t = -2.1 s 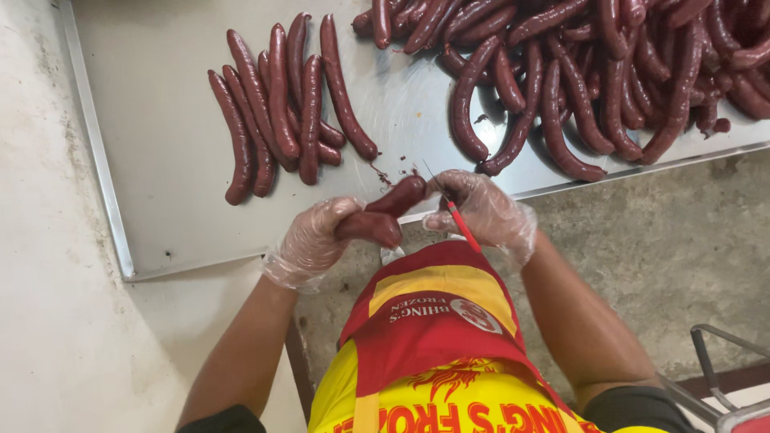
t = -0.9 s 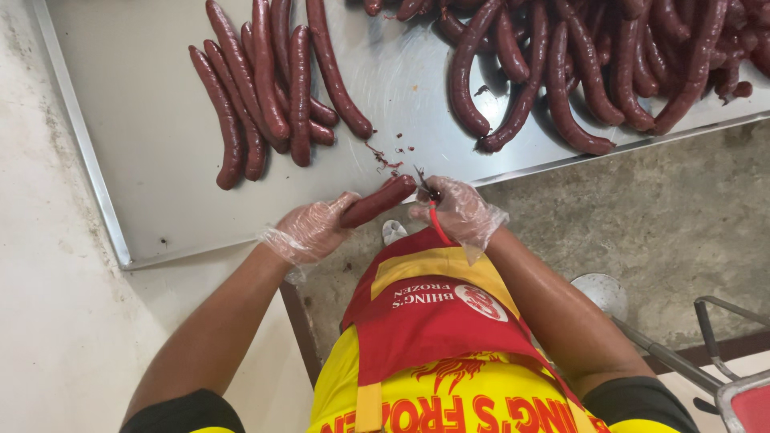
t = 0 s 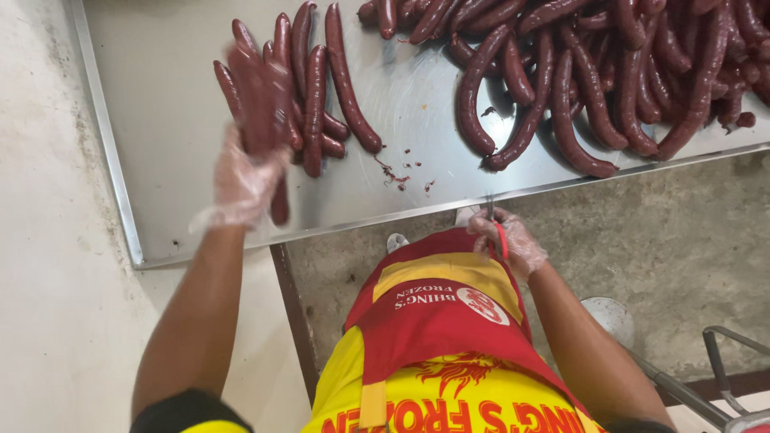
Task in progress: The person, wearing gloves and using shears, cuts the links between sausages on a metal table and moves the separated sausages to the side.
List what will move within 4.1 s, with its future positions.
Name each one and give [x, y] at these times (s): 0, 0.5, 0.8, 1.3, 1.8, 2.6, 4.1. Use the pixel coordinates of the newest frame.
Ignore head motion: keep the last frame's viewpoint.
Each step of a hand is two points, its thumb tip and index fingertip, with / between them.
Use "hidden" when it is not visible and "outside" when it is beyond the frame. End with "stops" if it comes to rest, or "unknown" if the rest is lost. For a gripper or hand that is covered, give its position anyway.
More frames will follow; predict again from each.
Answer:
red-handled shears: [496, 229] [496, 233] [492, 231] [509, 237] [579, 237] [691, 194] [623, 168]
pair of dark red sausages: [265, 120] [261, 93] [277, 108] stops
pair of long curved sausages: [467, 94] [467, 94] [467, 94] [467, 94] [467, 94] [479, 101] [561, 40]
left hand: [289, 152]/[258, 118] [317, 120]/[301, 109] [405, 182]/[386, 153] [431, 178]/[418, 155] [471, 185]/[468, 165] [494, 103]/[473, 84] outside
right hand: [474, 220]/[475, 221] [472, 230]/[473, 224] [469, 230]/[470, 224] [486, 232]/[487, 227] [557, 226]/[556, 221] [666, 190]/[664, 180] [598, 157]/[601, 150]

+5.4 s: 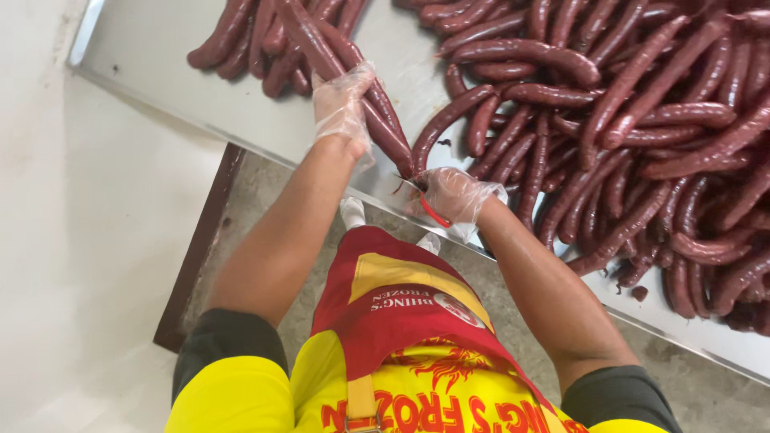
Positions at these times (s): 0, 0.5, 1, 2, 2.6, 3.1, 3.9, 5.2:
red-handled shears: [426, 204] [420, 206] [425, 211] [434, 197] [446, 182] [436, 210] [403, 212] [455, 234]
pair of dark red sausages: [346, 87] [343, 92] [355, 94] [347, 114] [360, 152] [326, 185] [327, 201] [249, 108]
left hand: [372, 71]/[340, 51] [372, 79]/[333, 61] [385, 84]/[338, 45] [374, 104]/[326, 97] [367, 173]/[372, 129] [338, 189]/[378, 173] [347, 214]/[368, 187] [280, 115]/[256, 65]
right hand: [409, 211]/[417, 195] [404, 217]/[412, 200] [408, 216]/[414, 213] [413, 191]/[426, 182] [420, 185]/[428, 167] [422, 216]/[429, 194] [382, 209]/[402, 203] [430, 227]/[433, 225]

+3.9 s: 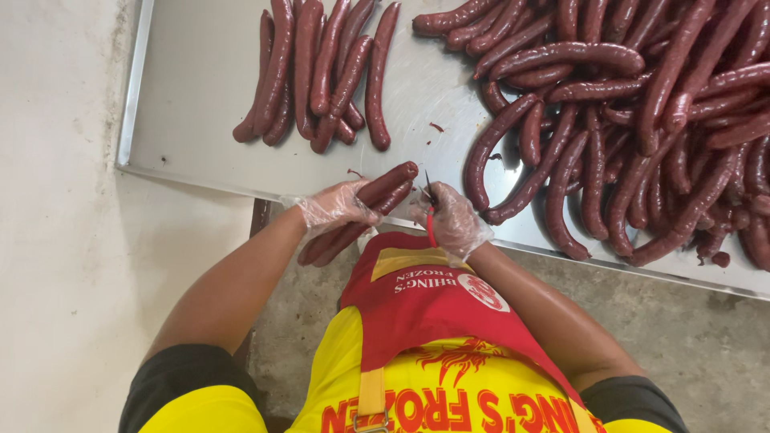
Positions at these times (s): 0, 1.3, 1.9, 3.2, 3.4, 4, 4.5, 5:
red-handled shears: [431, 212] [485, 227] [535, 257] [493, 217] [463, 204] [454, 209] [466, 236] [474, 227]
pair of dark red sausages: [361, 210] [281, 132] [315, 45] [338, 56] stops
pair of dark red sausages: hidden hidden hidden [416, 85] [386, 101] [367, 122] [374, 117] [400, 121]
left hand: [378, 222]/[393, 193] [303, 136]/[274, 93] [349, 63]/[333, 20] [445, 92]/[422, 72] [414, 101]/[381, 77] [394, 118]/[359, 107] [404, 102]/[355, 96] [430, 114]/[378, 100]
right hand: [410, 212]/[428, 203] [460, 223]/[462, 221] [516, 240]/[520, 236] [473, 207]/[478, 197] [441, 206]/[445, 192] [433, 210]/[437, 204] [449, 244]/[450, 237] [458, 238]/[461, 225]

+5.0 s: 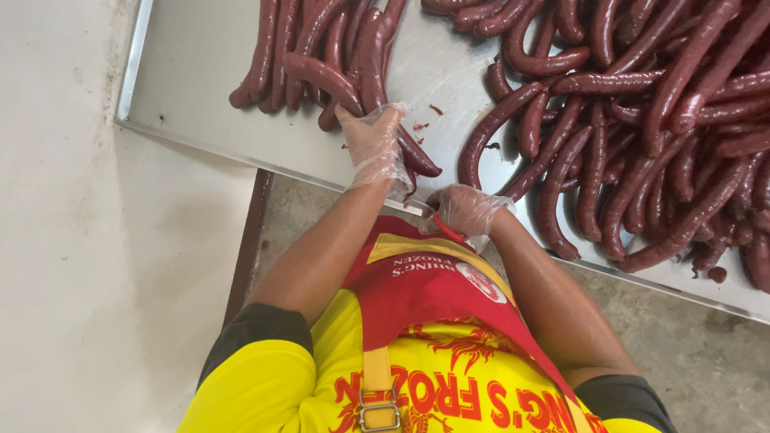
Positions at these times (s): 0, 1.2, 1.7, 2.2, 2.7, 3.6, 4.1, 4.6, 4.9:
red-handled shears: [439, 221] [441, 216] [468, 175] [444, 187] [427, 195] [434, 191] [420, 198] [466, 220] [482, 236]
pair of dark red sausages: [371, 111] [370, 113] [368, 157] [370, 177] [366, 199] [327, 176] [333, 193] [265, 49] [294, 15]
left hand: [398, 105]/[351, 88] [400, 113]/[351, 100] [380, 184]/[375, 136] [369, 206]/[382, 176] [363, 227]/[376, 206] [330, 186]/[340, 164] [336, 206]/[349, 173] [288, 92]/[252, 38] [311, 52]/outside
right hand: [421, 232]/[429, 219] [422, 220]/[424, 222] [442, 173]/[445, 161] [422, 176]/[441, 145] [407, 188]/[407, 183] [412, 193]/[424, 168] [399, 198]/[402, 189] [443, 210]/[440, 210] [461, 224]/[459, 219]

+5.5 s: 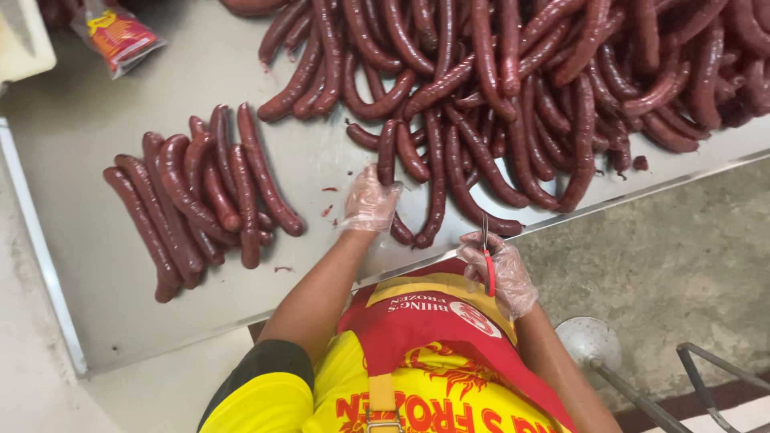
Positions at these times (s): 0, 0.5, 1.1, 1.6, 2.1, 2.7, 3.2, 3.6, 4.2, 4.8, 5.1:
red-handled shears: [487, 257] [535, 245] [528, 221] [434, 183] [428, 173] [381, 183] [411, 193] [393, 209] [377, 251] [341, 281] [318, 288]
pair of long curved sausages: [386, 180] [430, 183] [429, 197] [392, 186] [363, 185] [342, 203] [289, 171] [278, 200] [258, 273] [233, 270] [210, 275]
linked dark red sausage: [437, 186] hidden hidden [429, 197] [425, 197] [425, 184] [425, 184] [425, 184] [390, 191] [405, 208] [405, 208]
left hand: [397, 187]/[376, 171] [426, 187]/[418, 182] [432, 196]/[407, 181] [385, 211]/[380, 176] [355, 211]/[361, 186] [333, 218]/[346, 199] [290, 171]/[276, 164] [282, 197]/[253, 191] [271, 260]/[248, 253] [234, 260]/[244, 247] [216, 256]/[220, 235]
right hand: [463, 253]/[462, 244] [511, 237]/[509, 228] [501, 216]/[497, 206] [412, 183]/[410, 185] [406, 177]/[404, 185] [364, 182]/[362, 177] [387, 190]/[388, 187] [374, 214]/[375, 200] [360, 261]/[362, 256] [321, 293]/[324, 283] [304, 297]/[305, 282]

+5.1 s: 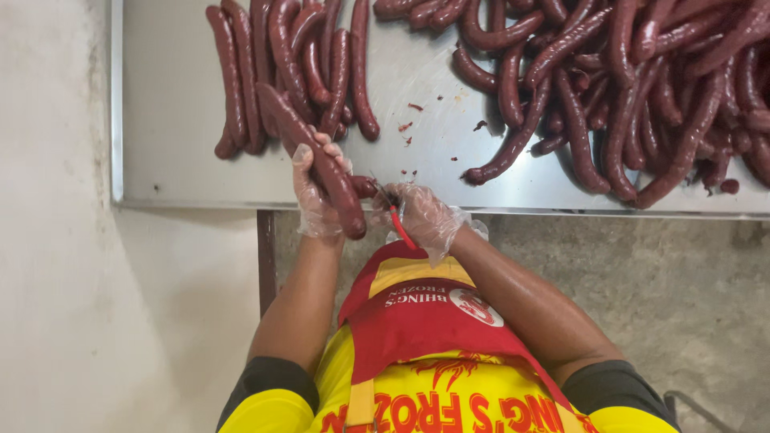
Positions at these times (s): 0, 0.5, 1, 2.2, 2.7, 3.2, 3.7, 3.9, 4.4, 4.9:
red-handled shears: [393, 214] [387, 218] [399, 226] [478, 223] [552, 244] [596, 252] [593, 228] [593, 223] [583, 231] [572, 227]
pair of long curved sausages: [319, 162] [326, 157] [340, 155] [231, 96] [255, 83] stops
dark red sausage: hidden hidden hidden [536, 58] [536, 58] [545, 44] [526, 53] [518, 61] [497, 106] [518, 59]
left hand: [306, 151]/[310, 132] [321, 151]/[327, 140] [334, 155]/[337, 131] [254, 67]/[199, 44] [438, 82]/[435, 66] [575, 54]/[568, 17] [552, 108]/[540, 97] [528, 109]/[516, 112] [455, 115]/[430, 127] [541, 119]/[536, 103]
right hand: [378, 219]/[380, 206] [379, 228]/[377, 227] [385, 229]/[379, 207] [455, 222]/[457, 214] [528, 236]/[529, 223] [575, 239]/[577, 226] [571, 220]/[571, 205] [568, 217]/[567, 201] [559, 224]/[558, 210] [548, 224]/[547, 209]

